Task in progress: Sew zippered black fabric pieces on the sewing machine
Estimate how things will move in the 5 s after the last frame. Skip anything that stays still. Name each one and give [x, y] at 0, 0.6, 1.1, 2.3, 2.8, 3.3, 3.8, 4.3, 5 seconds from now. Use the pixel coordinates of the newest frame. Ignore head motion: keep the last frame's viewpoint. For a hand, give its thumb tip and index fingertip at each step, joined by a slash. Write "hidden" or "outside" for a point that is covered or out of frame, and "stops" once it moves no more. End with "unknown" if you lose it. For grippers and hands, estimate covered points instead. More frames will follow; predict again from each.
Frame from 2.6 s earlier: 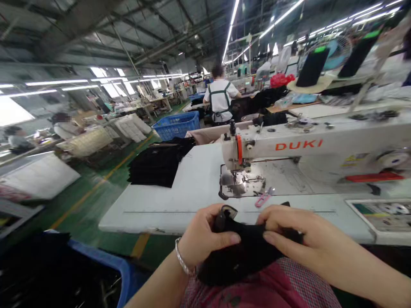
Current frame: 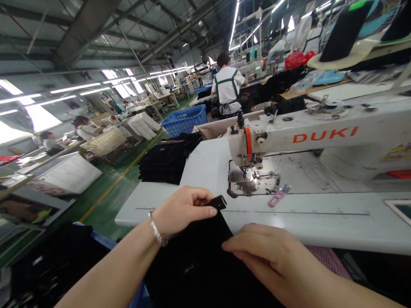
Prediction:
black zippered fabric piece: [196, 261] [222, 200] [223, 200] [219, 189] [221, 189] [224, 188] [224, 186] [222, 187] [220, 188]
pink thread snips: [279, 197] hidden hidden [271, 187] [276, 181] [281, 175] stops
left hand: [218, 212]/[218, 212] [241, 174]/[241, 172] [241, 182]/[249, 177] [251, 226]/[251, 187] [239, 203]/[249, 193] [232, 191]/[238, 183] [232, 193]/[240, 184] [239, 205]/[251, 199] [247, 216]/[256, 194]
right hand: [245, 250]/[224, 255] [252, 192]/[243, 190] [253, 194]/[243, 192] [277, 191]/[257, 187] [262, 196]/[255, 195] [260, 202]/[258, 203] [260, 219]/[260, 222] [260, 216]/[255, 221] [261, 215]/[255, 220]

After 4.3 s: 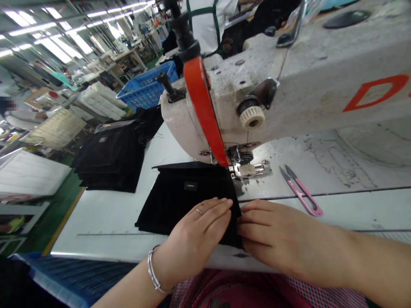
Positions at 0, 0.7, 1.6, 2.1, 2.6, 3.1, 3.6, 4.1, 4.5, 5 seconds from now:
black zippered fabric piece: [189, 198] [189, 198] [190, 189] [191, 190] [189, 189] [186, 174] [181, 157] [179, 153] [176, 150] [187, 227]
left hand: [217, 228]/[235, 214] [231, 236]/[243, 201] [231, 228]/[241, 220] [233, 231]/[243, 223] [230, 228]/[239, 228] [227, 204]/[234, 203] [224, 177]/[229, 176] [223, 171]/[226, 169] [209, 168]/[221, 164] [208, 197]/[226, 175]
right hand: [249, 249]/[241, 252] [252, 248]/[242, 251] [250, 230]/[246, 233] [252, 233]/[254, 238] [255, 225]/[242, 224] [247, 215]/[236, 207] [245, 205]/[235, 190] [245, 203]/[234, 189] [248, 199]/[239, 192] [251, 197]/[244, 195]

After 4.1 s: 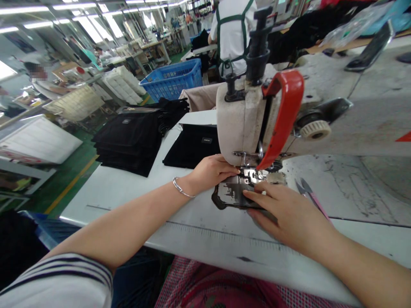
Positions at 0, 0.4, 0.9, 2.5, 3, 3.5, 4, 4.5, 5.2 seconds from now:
black zippered fabric piece: [198, 148] [195, 144] [194, 220] [216, 222] [232, 188] [207, 221] [215, 230] [217, 232] [217, 228]
left hand: [237, 174]/[239, 173] [224, 168]/[236, 167] [219, 195]/[240, 179] unknown
right hand: [255, 209]/[245, 194] [260, 206]/[250, 198] [263, 204]/[256, 202] [241, 234]/[236, 208] unknown

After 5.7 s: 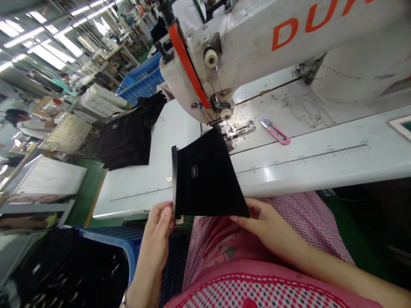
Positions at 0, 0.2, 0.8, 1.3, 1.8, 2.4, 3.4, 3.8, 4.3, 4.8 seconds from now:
black zippered fabric piece: [209, 178] [208, 179] [206, 176] [206, 176] [206, 176] [206, 176] [202, 173] [199, 164] [196, 147] [193, 134]
right hand: [232, 218]/[229, 211] [229, 213]/[231, 216] [239, 216]/[243, 224] [238, 220]/[244, 228] [251, 220]/[250, 224] [241, 218]/[239, 214] [252, 218]/[240, 216] [242, 201]/[232, 202] [240, 178]/[226, 177] [234, 159]/[225, 157]

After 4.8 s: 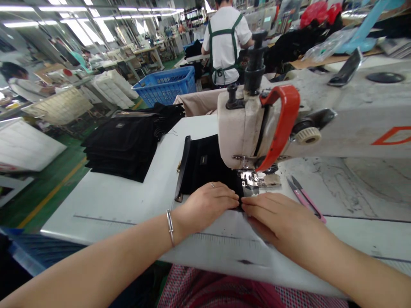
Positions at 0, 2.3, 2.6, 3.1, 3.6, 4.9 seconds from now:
black zippered fabric piece: [209, 168] [236, 221] [210, 241] [211, 247] [205, 212] [204, 195]
left hand: [234, 207]/[241, 205] [240, 196]/[258, 195] [224, 191]/[236, 193] [241, 204]/[243, 203] [246, 231]/[252, 207] [245, 235]/[247, 210]
right hand: [253, 217]/[242, 210] [256, 212]/[248, 210] [256, 212]/[238, 206] [255, 216]/[248, 220] [264, 227]/[260, 236] [261, 213]/[243, 208]

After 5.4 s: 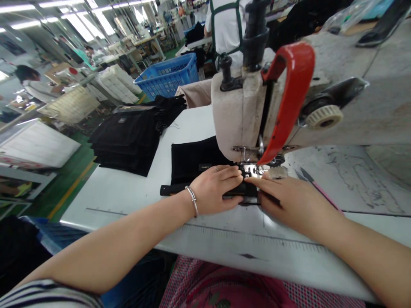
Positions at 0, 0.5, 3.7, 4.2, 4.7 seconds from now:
black zippered fabric piece: [202, 169] [208, 157] hidden hidden [196, 167]
left hand: [242, 198]/[246, 182] [227, 187]/[236, 182] unknown
right hand: [262, 193]/[247, 183] [263, 184]/[273, 192] unknown

